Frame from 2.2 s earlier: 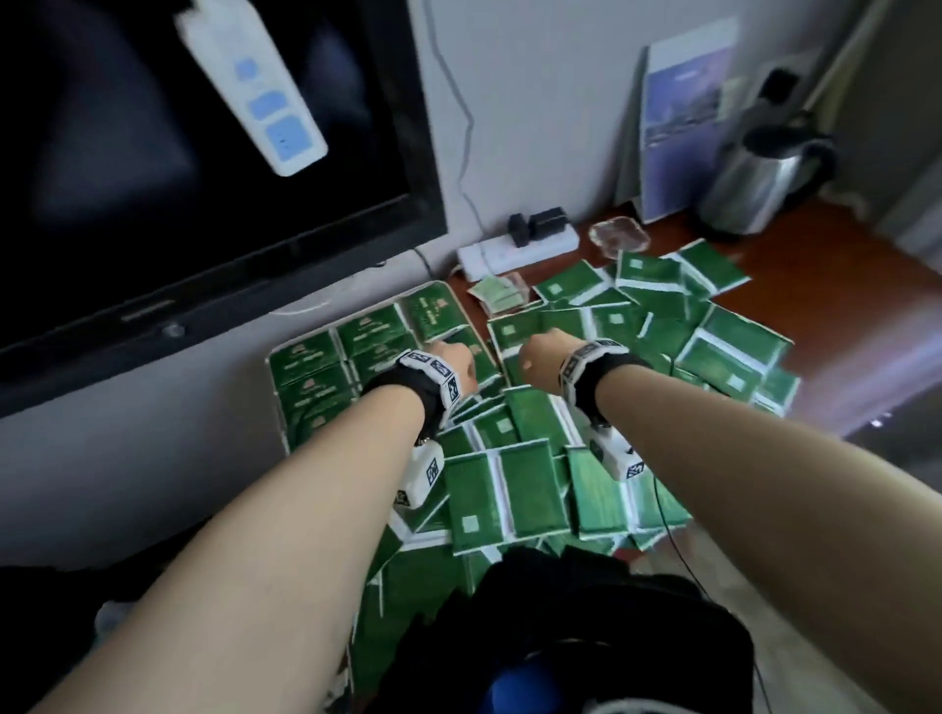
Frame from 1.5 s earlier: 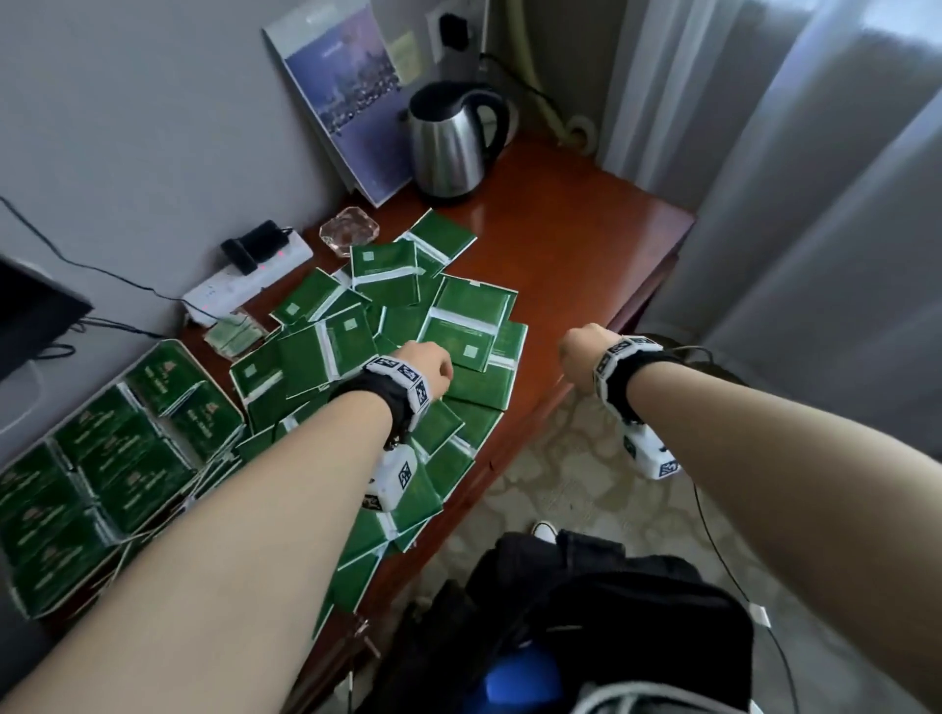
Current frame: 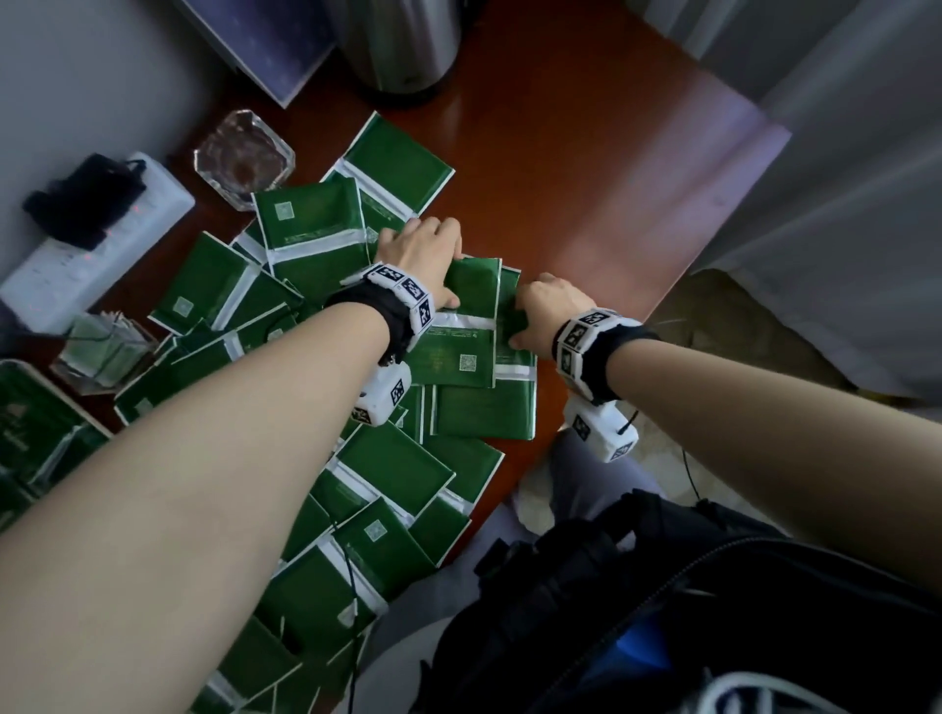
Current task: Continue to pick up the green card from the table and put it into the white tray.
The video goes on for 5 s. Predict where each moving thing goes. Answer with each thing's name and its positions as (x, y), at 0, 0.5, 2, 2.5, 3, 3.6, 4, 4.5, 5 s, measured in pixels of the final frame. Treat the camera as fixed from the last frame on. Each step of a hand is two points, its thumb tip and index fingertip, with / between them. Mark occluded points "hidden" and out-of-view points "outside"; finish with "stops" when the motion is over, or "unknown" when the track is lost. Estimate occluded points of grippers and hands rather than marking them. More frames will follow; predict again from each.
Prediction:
green card with white stripe: (458, 324) (504, 283) (643, 354) (543, 462) (208, 532) outside outside outside outside
green card with white stripe: (497, 383) (613, 234) (712, 305) (652, 399) (296, 410) (42, 522) outside outside outside
left hand: (456, 302)/(450, 257) (494, 255)/(473, 216) (624, 373)/(612, 350) (517, 533)/(468, 441) (192, 603)/(131, 509) outside outside outside outside
right hand: (510, 341)/(523, 314) (626, 197)/(623, 175) (739, 286)/(702, 282) (679, 350)/(641, 332) (325, 394)/(302, 349) (58, 495)/(58, 480) outside outside outside

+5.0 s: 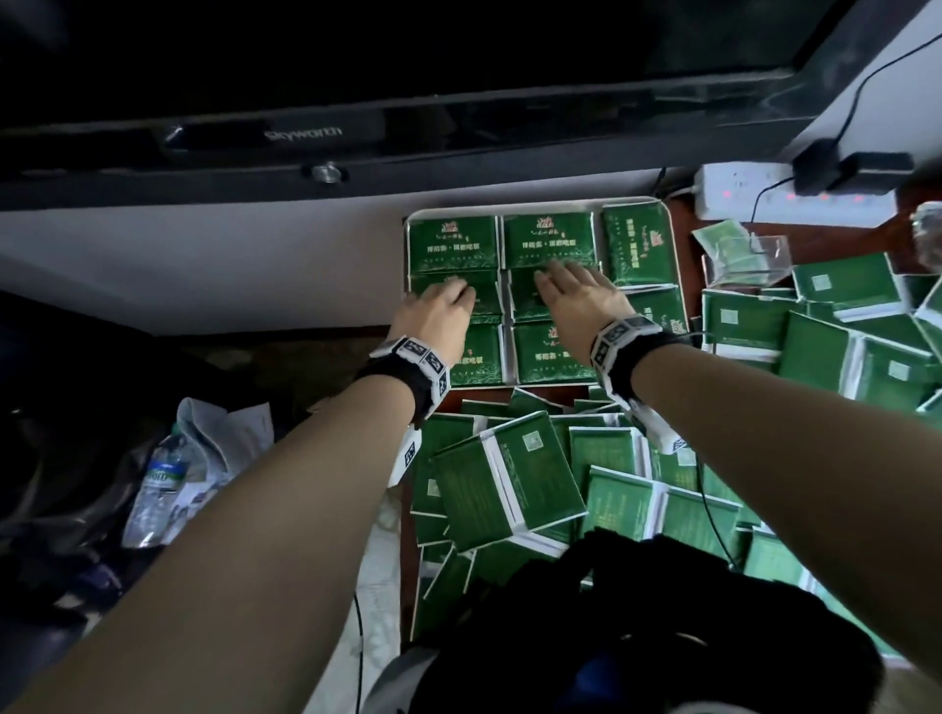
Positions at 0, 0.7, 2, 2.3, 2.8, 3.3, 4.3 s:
left hand: (449, 322)/(469, 281) (451, 325)/(464, 283) (484, 301)/(465, 255) (482, 299)/(462, 255) (482, 296)/(464, 252) (594, 342)/(587, 343) outside
right hand: (568, 315)/(540, 265) (552, 316)/(538, 265) (517, 298)/(528, 244) (519, 300)/(531, 245) (523, 301)/(533, 241) (654, 342)/(640, 340) outside

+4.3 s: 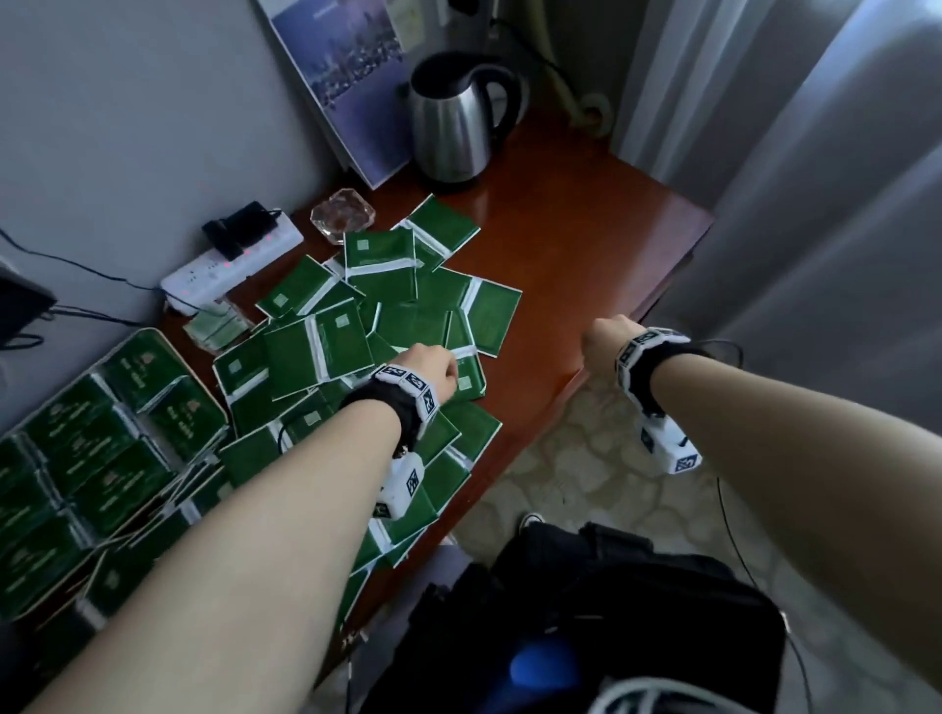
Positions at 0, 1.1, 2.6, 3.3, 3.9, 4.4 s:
green card with white stripe: (478, 309) (464, 291) (585, 307) (582, 301) (597, 287) (640, 311)
green card with white stripe: (439, 228) (433, 224) (595, 249) (594, 244) (616, 241) (651, 269)
left hand: (449, 374)/(455, 380) (510, 313)/(482, 293) (570, 299)/(528, 282) (552, 290)/(534, 285) (673, 303)/(588, 277) (635, 342)/(629, 302)
right hand: (597, 363)/(595, 361) (475, 263)/(440, 242) (573, 233)/(535, 229) (571, 232)/(552, 225) (648, 280)/(593, 233) (679, 275)/(636, 266)

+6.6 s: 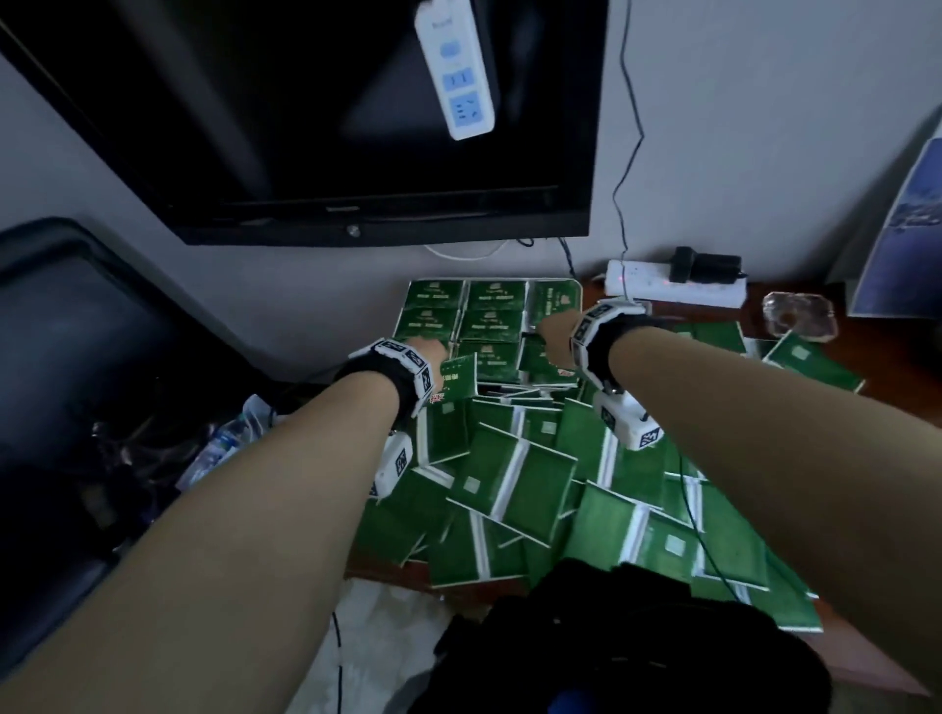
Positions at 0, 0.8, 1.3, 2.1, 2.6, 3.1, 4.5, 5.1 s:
green card with white stripe: (458, 377) (428, 355) (426, 359) (428, 359) (428, 355) (416, 356) stops
green card with white stripe: (548, 361) (477, 361) (479, 365) (480, 366) (478, 363) (479, 352) stops
green card with white stripe: (810, 365) (810, 365) (810, 365) (810, 365) (810, 365) (810, 365) (805, 378) (793, 409)
green card with white stripe: (906, 508) (906, 508) (906, 508) (906, 508) (906, 508) (906, 508) (902, 500) (885, 501)
left hand: (430, 388)/(432, 373) (402, 356)/(425, 334) (416, 377)/(431, 348) (413, 380)/(428, 348) (421, 378)/(431, 344) (531, 375)/(528, 380) (840, 408)/(845, 401) (812, 385)/(850, 367)
right hand: (556, 353)/(547, 337) (484, 354)/(486, 354) (468, 379)/(480, 356) (471, 388)/(475, 349) (467, 367)/(479, 341) (580, 389)/(582, 388) (926, 517)/outside (905, 520)/outside

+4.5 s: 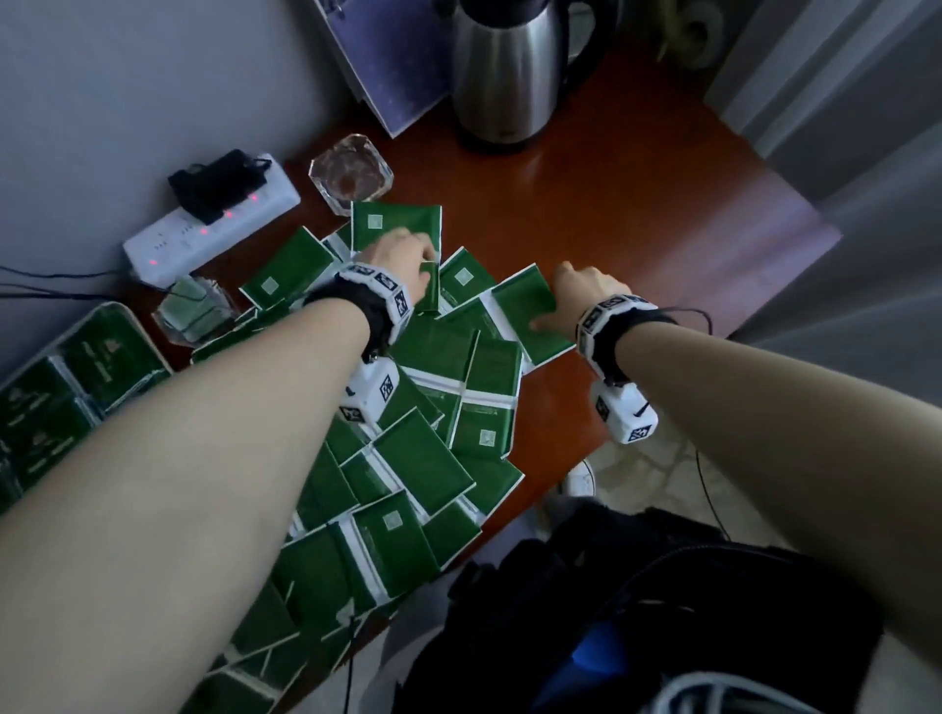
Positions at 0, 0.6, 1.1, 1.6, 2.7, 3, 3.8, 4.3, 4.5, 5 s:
green card with white stripe: (396, 247) (425, 270) (422, 271) (499, 242) (602, 344) (617, 390) (461, 416) (197, 614) (116, 625) (16, 513)
green card with white stripe: (515, 317) (506, 314) (513, 315) (643, 242) (729, 303) (734, 348) (596, 413) (277, 615) (185, 643) (97, 491)
left hand: (425, 274)/(428, 258) (408, 245)/(424, 201) (421, 244)/(409, 203) (510, 202)/(492, 189) (701, 399)/(642, 318) (639, 427)/(655, 371) (512, 498)/(468, 491) outside/(148, 687) outside/(38, 699) outside
right hand: (533, 322)/(565, 286) (528, 327)/(560, 284) (536, 321)/(561, 283) (659, 213)/(654, 205) (687, 373)/(676, 291) (725, 379)/(688, 324) (637, 400)/(593, 380) (334, 586)/(305, 566) (236, 618)/(215, 593) (122, 484)/(113, 462)

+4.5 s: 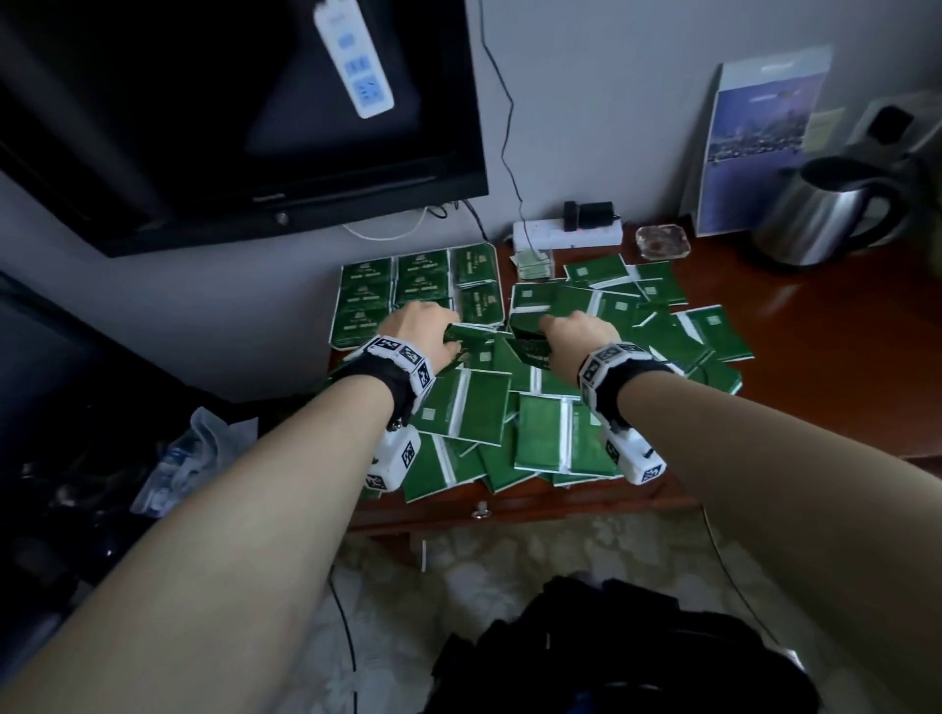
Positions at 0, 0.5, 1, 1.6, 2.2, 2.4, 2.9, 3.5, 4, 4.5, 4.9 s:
green card with white stripe: (468, 339) (433, 278) (466, 248) (477, 268) stops
green card with white stripe: (530, 342) (493, 288) (471, 293) (482, 297) (477, 302) stops
left hand: (457, 341)/(456, 324) (421, 279)/(420, 270) (450, 239)/(457, 232) (461, 287)/(471, 272) (466, 291)/(467, 270) (469, 286)/(468, 266) (472, 283)/(469, 266) (467, 285)/(467, 278) (557, 353)/(557, 359) (651, 370)/(650, 370) (706, 380)/(699, 364)
right hand: (562, 344)/(551, 334) (506, 287)/(504, 278) (487, 295)/(480, 288) (474, 315)/(472, 300) (465, 316)/(470, 302) (469, 323)/(471, 300) (473, 329)/(470, 300) (491, 308)/(490, 297) (628, 368)/(627, 376) (770, 398)/(768, 407) (779, 366)/(738, 348)

